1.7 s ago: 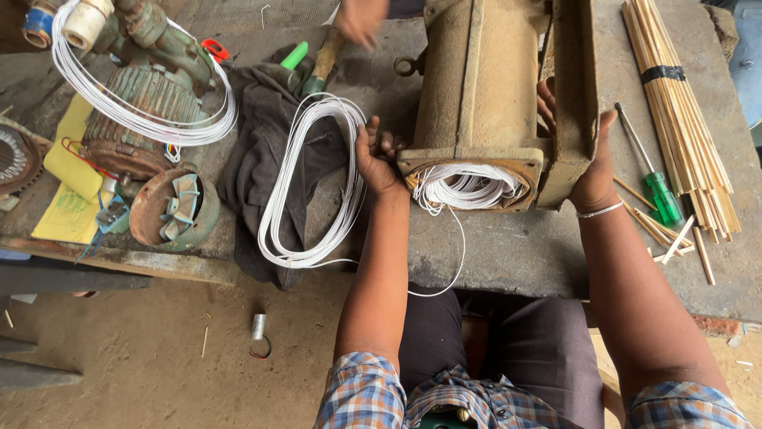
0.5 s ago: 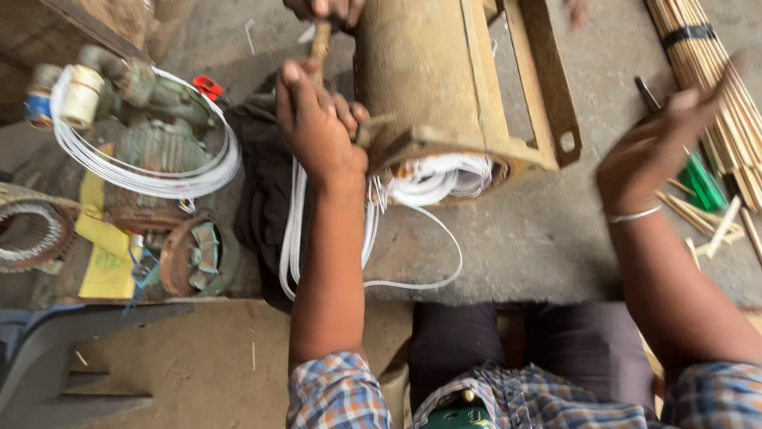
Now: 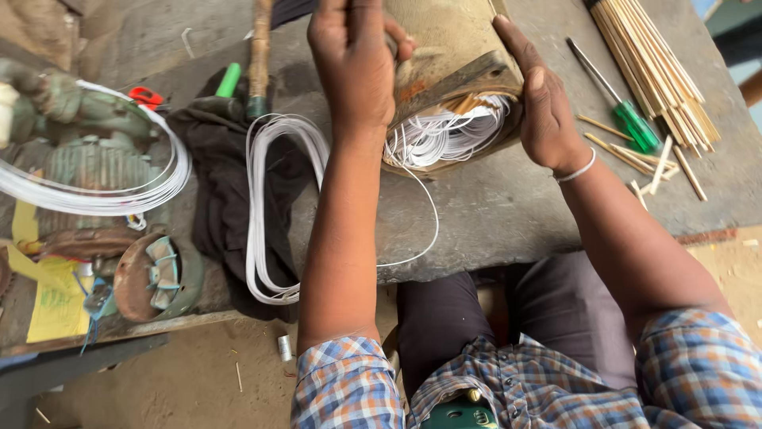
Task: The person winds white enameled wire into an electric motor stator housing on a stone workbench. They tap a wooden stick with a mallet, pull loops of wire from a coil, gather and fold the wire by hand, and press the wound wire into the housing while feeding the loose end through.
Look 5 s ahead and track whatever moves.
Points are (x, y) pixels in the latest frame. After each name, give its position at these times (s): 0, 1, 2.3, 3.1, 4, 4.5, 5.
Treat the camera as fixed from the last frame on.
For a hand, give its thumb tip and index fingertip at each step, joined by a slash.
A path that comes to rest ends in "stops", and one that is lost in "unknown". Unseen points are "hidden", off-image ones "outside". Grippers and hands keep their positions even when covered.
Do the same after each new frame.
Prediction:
tan motor stator housing: (446, 77) (479, 100) (483, 125) (478, 158) stops
white wire coil: (286, 209) (286, 209) (286, 209) (292, 196) (308, 178) (482, 225) (728, 363)
white wire coil: (286, 209) (286, 209) (286, 209) (292, 198) (288, 162) (247, 168) (275, 193)
left hand: outside (456, 150)/(371, 119) (410, 142)/(352, 129) (292, 296)/(281, 269) (289, 184)/(251, 151) (286, 188)/(267, 178) (350, 238)/(333, 228)
right hand: (536, 74)/(503, 22) (550, 91)/(511, 54) (414, 162)/(419, 156) (469, 293)/(467, 283) (324, 186)/(333, 166) (563, 244)/(541, 252) outside

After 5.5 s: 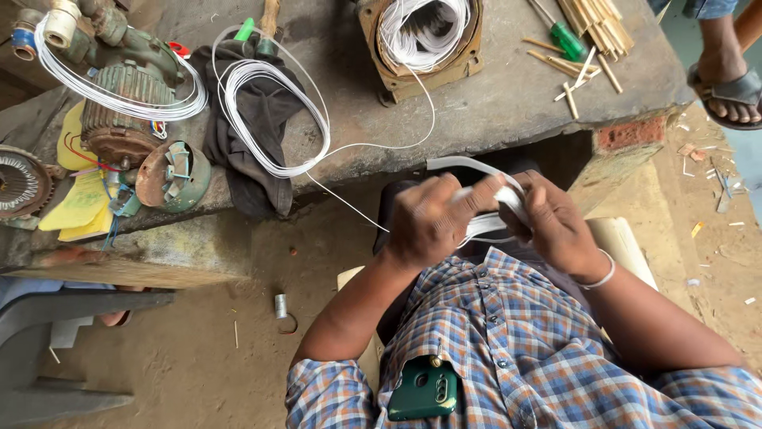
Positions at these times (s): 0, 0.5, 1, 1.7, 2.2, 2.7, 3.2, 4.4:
white wire coil: (479, 197) (476, 198) (583, 244) (577, 270) (406, 260) (418, 266) (410, 277) (433, 276)
left hand: (490, 198)/(504, 173) (474, 197)/(470, 173) (456, 210)/(436, 183) (309, 303)/(300, 298) (339, 276)/(331, 217) (397, 275)/(377, 275) (413, 269)/(391, 270) (428, 295)/(418, 273)
right hand: (532, 195)/(510, 202) (508, 205)/(504, 188) (639, 170)/(590, 205) (564, 222)/(551, 237) (389, 239)/(419, 214) (412, 280)/(405, 255) (422, 283)/(418, 261) (449, 288)/(443, 295)

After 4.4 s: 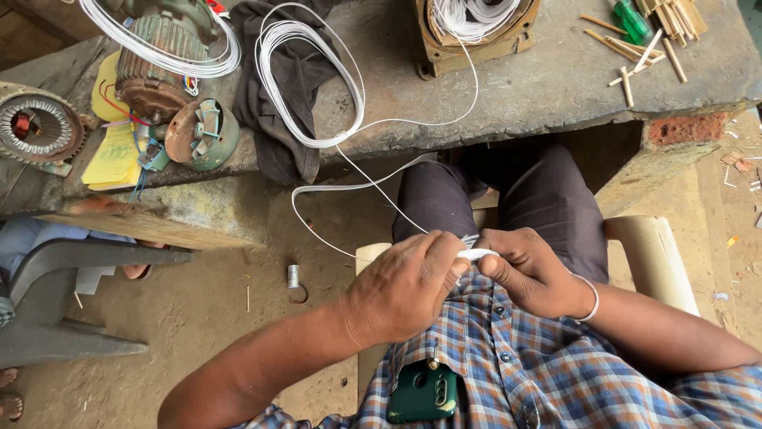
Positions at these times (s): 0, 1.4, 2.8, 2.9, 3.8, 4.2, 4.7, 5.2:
white wire coil: (470, 250) (406, 226) (405, 185) (435, 186) (466, 179) (483, 183) (494, 197) (471, 179)
left hand: (463, 268)/(453, 246) (384, 268)/(368, 205) (341, 154)/(364, 100) (412, 165)/(452, 123) (451, 136)/(453, 147) (486, 159)/(470, 144) (484, 175)/(485, 167) (443, 162)/(448, 149)
right hand: (482, 266)/(472, 273) (483, 215)/(515, 170) (510, 271)/(496, 209) (527, 203)/(526, 185) (510, 173)/(516, 169) (520, 152)/(499, 168) (521, 185)/(485, 190) (489, 175)/(495, 189)

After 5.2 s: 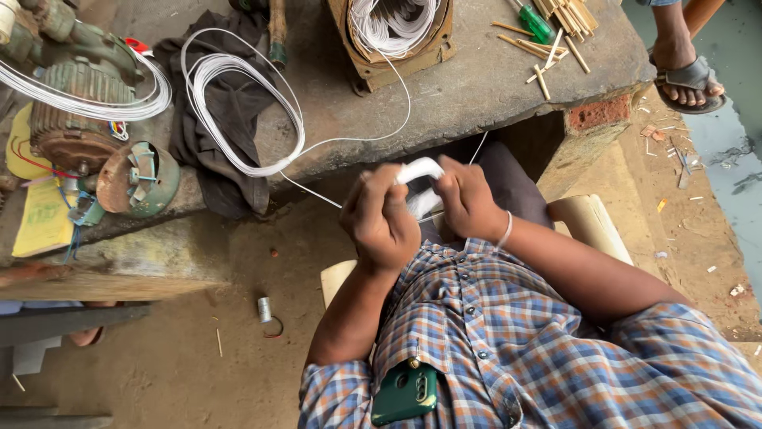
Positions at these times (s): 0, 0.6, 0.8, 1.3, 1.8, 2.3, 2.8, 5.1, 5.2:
white wire coil: (419, 188) (383, 187) (367, 188) (405, 186) (414, 179) (394, 181) (427, 188) (510, 135) (506, 130)
left hand: (387, 177)/(390, 163) (338, 184)/(341, 164) (311, 188)/(314, 168) (363, 162)/(369, 154) (393, 180)/(387, 163) (339, 167)/(342, 152) (393, 162)/(404, 168) (316, 259)/(315, 256) (307, 260)/(309, 256)
right hand: (436, 182)/(445, 194) (429, 180)/(436, 193) (426, 185)/(431, 194) (401, 156)/(403, 122) (426, 150)/(438, 168) (435, 175)/(441, 186) (422, 144)/(427, 147) (588, 4)/(605, 54) (583, 19)/(585, 62)

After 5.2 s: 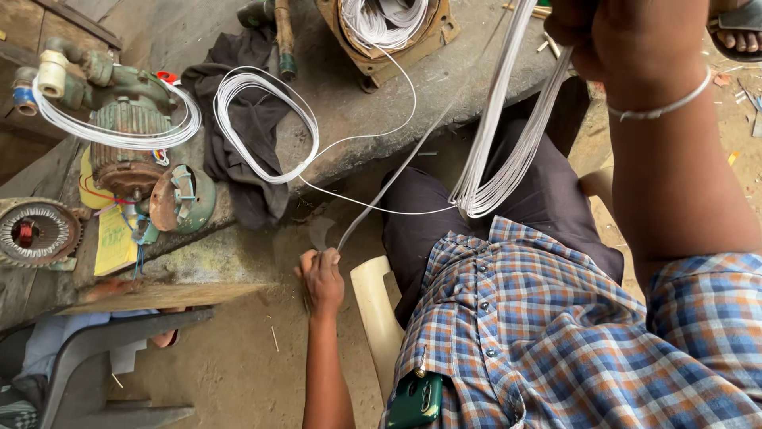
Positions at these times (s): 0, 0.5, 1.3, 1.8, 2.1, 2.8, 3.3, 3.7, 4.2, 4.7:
white wire coil: (510, 113) (507, 133) (480, 191) (484, 202) (444, 220) (468, 198) (440, 212) (397, 193) (378, 191) (383, 186)
left hand: (337, 258)/(338, 254) (383, 216)/(375, 200) (379, 227)/(380, 216) (398, 199)/(406, 182) (425, 241)/(480, 230) (431, 211)/(454, 205) (413, 218)/(425, 206) (334, 196)/(363, 190) (299, 196)/(332, 192) (320, 186)/(347, 178)
right hand: outside/(590, 27) (575, 68)/(551, 74) (493, 165)/(494, 158) (521, 169)/(517, 165) (458, 213)/(450, 200) (480, 185)/(465, 197) (454, 194)/(451, 196) (425, 172)/(435, 187) (433, 187)/(446, 203) (443, 189)/(444, 169)

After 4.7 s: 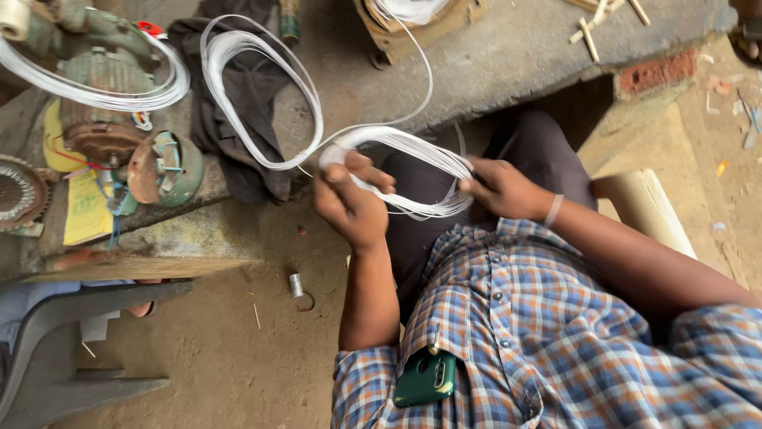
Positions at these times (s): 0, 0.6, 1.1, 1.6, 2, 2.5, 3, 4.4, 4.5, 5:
white wire coil: (395, 172) (442, 194) (469, 224) (483, 207) (484, 232) (477, 211) (485, 193) (455, 60) (466, 87) (476, 169)
left hand: (332, 167)/(359, 160) (403, 189)/(427, 169) (422, 235)/(449, 242) (461, 208)/(459, 189) (457, 258)/(480, 253) (451, 213)/(479, 206) (449, 205)/(469, 194) (424, 12)/(439, 7) (429, 44)/(455, 54) (445, 159)/(468, 158)
right hand: (457, 179)/(457, 157) (465, 157)/(455, 146) (493, 218)/(489, 210) (503, 181)/(494, 188) (517, 212)/(511, 222) (510, 188)/(507, 198) (526, 164)/(511, 169) (477, 15)/(472, 8) (494, 45)/(482, 43) (524, 150)/(517, 142)

